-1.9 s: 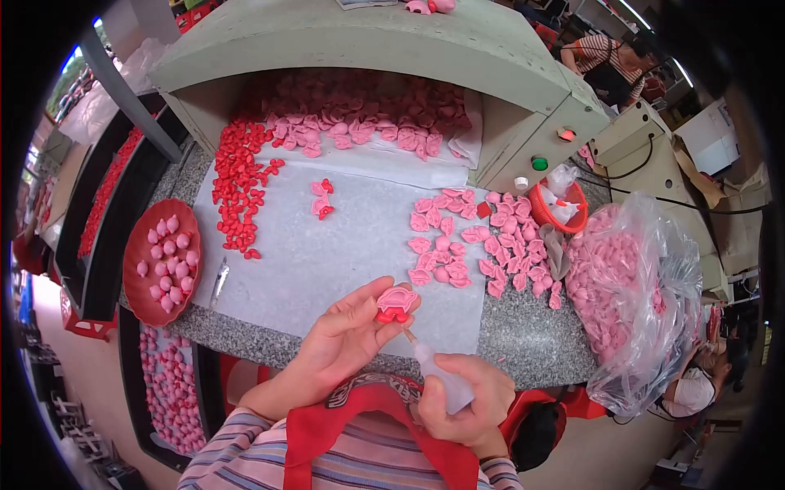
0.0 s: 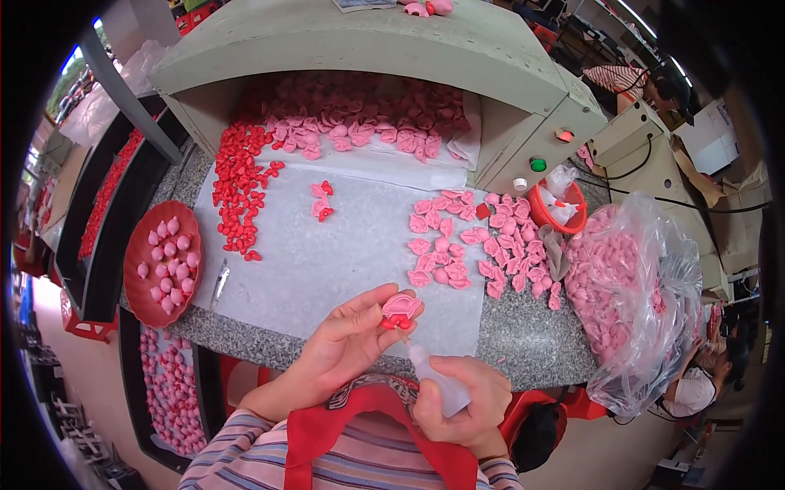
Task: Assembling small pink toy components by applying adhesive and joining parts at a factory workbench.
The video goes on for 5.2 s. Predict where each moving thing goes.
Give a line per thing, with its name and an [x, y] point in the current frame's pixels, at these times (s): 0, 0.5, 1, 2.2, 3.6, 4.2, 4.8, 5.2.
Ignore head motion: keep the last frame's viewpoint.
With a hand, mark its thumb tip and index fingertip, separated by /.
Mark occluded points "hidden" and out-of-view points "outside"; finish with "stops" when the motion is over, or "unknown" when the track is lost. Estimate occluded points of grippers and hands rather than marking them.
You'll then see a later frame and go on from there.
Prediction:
translucent glue bottle: [440, 383] [444, 385] [546, 323] stops
pink toy half with red feet: hidden hidden [384, 289] [386, 296] [412, 321] [420, 327] [419, 335] [414, 334]
pink toy shell half: hidden hidden hidden [433, 308] [420, 325] [427, 332] [424, 337] [418, 336]
right hand: [425, 376]/[441, 357] [429, 377]/[442, 358] [537, 321]/[550, 318] [441, 317]/[445, 301] [416, 336]/[428, 321] [429, 343]/[437, 331] [425, 346]/[433, 340] [416, 345]/[424, 343]

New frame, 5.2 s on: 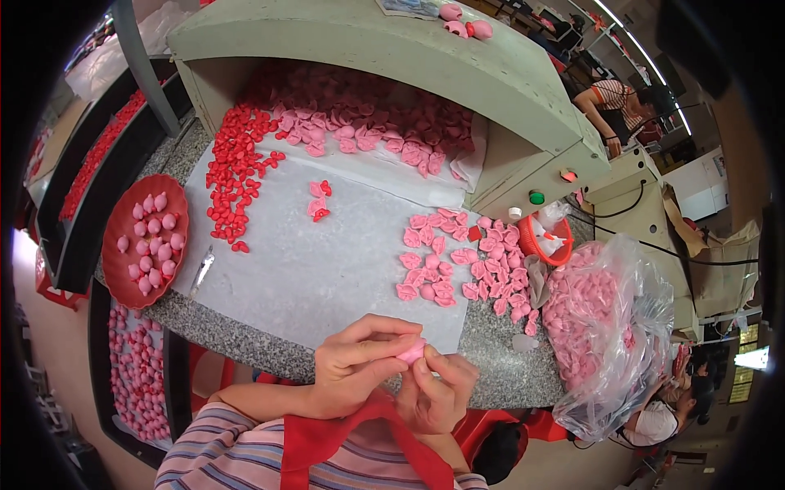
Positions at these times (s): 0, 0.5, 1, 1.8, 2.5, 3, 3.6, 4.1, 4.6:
pink toy shell half: [412, 352] [403, 357] [404, 355] [396, 358] [399, 360] [412, 353] [411, 352] [410, 349] [418, 341]
left hand: [400, 363]/[416, 341] [388, 354]/[409, 340] [381, 351]/[404, 338] [388, 380]/[397, 341] [393, 381]/[408, 346] [405, 374]/[417, 335] [396, 360]/[411, 340] [397, 357]/[408, 340] [401, 351]/[419, 335]
right hand: [407, 360]/[418, 359] [397, 374]/[420, 346] [395, 371]/[418, 348] [396, 376]/[415, 354] [405, 370]/[422, 355] [402, 370]/[429, 343] [394, 371]/[421, 340] [394, 364]/[420, 338] [403, 358]/[429, 327]

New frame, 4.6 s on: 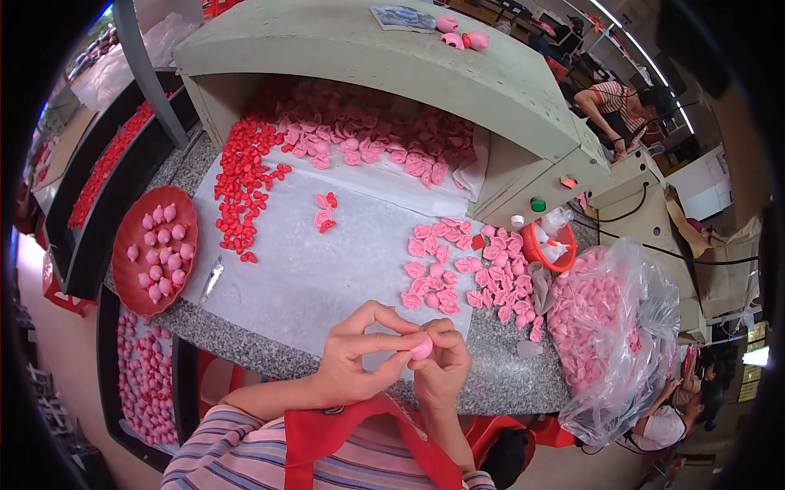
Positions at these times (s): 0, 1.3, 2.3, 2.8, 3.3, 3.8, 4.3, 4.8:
pink toy half with red feet: [420, 345] [411, 336] [415, 337] [417, 312] [399, 334] [396, 335] [391, 341] [390, 339]
pink toy shell half: [421, 348] [412, 339] [416, 339] [418, 308] [395, 333] [391, 336] [386, 340] [385, 339]
grey cloth rag: [541, 288] [541, 288] [474, 285] [461, 303] [475, 306] stops
left hand: [404, 357]/[421, 342] [397, 341]/[412, 328] [398, 340]/[406, 328] [395, 297]/[409, 291] [403, 338]/[414, 309] [378, 336]/[406, 316] [381, 354]/[398, 329] [387, 348]/[393, 334]
right hand: [406, 365]/[431, 335] [396, 354]/[422, 331] [481, 309]/[485, 298] [445, 337]/[464, 317] [397, 351]/[409, 328] [392, 353]/[421, 337] [392, 353]/[411, 342] unknown

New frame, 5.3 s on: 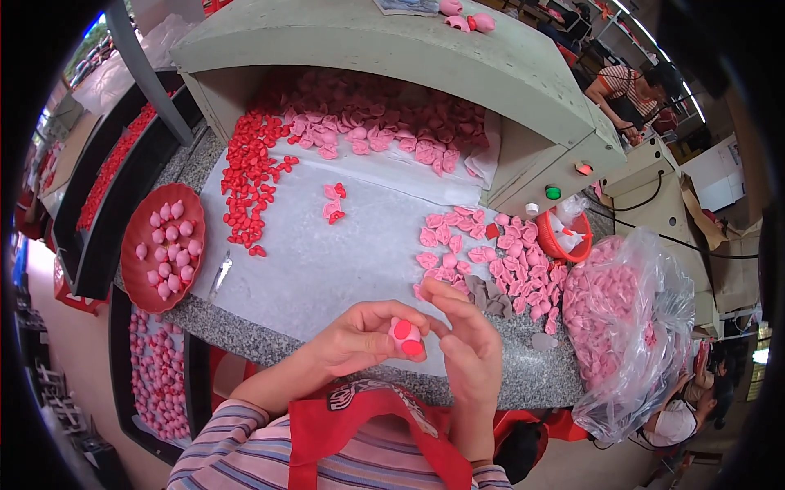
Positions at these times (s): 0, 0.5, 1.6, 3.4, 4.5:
pink toy half with red feet: [406, 337] [411, 360] [411, 359] [393, 275] [395, 324]
pink toy shell half: [401, 334] [406, 358] [406, 358] [391, 279] [393, 329]
left hand: [384, 335]/[416, 313] [398, 360]/[424, 339] [404, 363]/[428, 338] [368, 259]/[402, 267] [401, 349]/[405, 309]
right hand: [422, 352]/[426, 307] [419, 367]/[402, 333] [426, 362]/[405, 336] [527, 474]/outside [358, 376]/[390, 247]

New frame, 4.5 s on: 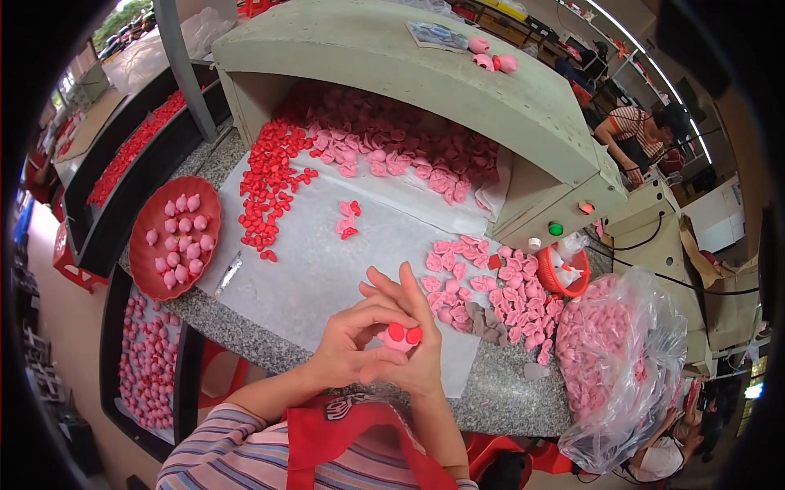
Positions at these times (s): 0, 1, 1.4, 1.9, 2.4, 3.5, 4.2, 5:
pink toy half with red feet: [400, 337] [421, 324] [423, 308] [423, 303] [433, 301] [432, 322] [413, 344] [412, 354]
pink toy shell half: [397, 342] [417, 324] [421, 310] [420, 306] [431, 302] [427, 323] [409, 348] [410, 357]
left hand: [403, 362]/[411, 324] [410, 324]/[425, 304] [402, 300]/[420, 294] [404, 292]/[418, 291] [419, 288]/[426, 289] [411, 305]/[431, 303] [420, 369]/[426, 333] [418, 369]/[421, 339]
right hand: [361, 382]/[402, 265] [419, 335]/[434, 306] [427, 324]/[439, 313] [428, 318]/[436, 314] [439, 313]/[442, 311] [431, 337]/[442, 337] [395, 392]/[441, 293] [383, 378]/[398, 311]

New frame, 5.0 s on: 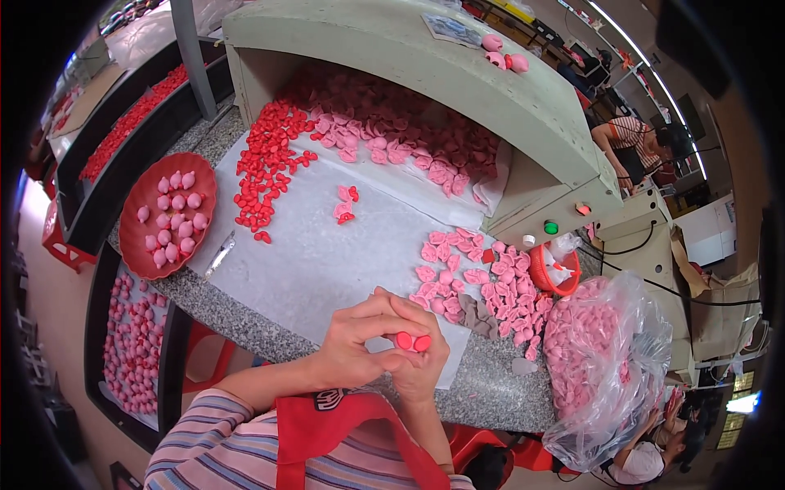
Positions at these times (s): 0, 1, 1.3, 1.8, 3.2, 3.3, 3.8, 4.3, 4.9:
pink toy half with red feet: [410, 342] [420, 326] [410, 334] [409, 335] [406, 320] [407, 305] [396, 329] [400, 325] [411, 356]
pink toy shell half: [407, 345] [416, 326] [409, 330] [409, 331] [406, 316] [406, 302] [393, 326] [396, 325] [408, 356]
left hand: [415, 358]/[419, 328] [408, 341]/[422, 308] [406, 340]/[422, 313] [403, 325]/[425, 313] [403, 312]/[424, 298] [399, 302]/[423, 283] [404, 350]/[408, 317] [401, 349]/[411, 312] [401, 370]/[422, 347]
right hand: [381, 365]/[396, 299] [420, 336]/[438, 315] [418, 351]/[433, 322] [415, 341]/[407, 308] [420, 349]/[420, 319] [458, 414]/[473, 401] outside [538, 447]/[544, 446] [372, 366]/[395, 310]

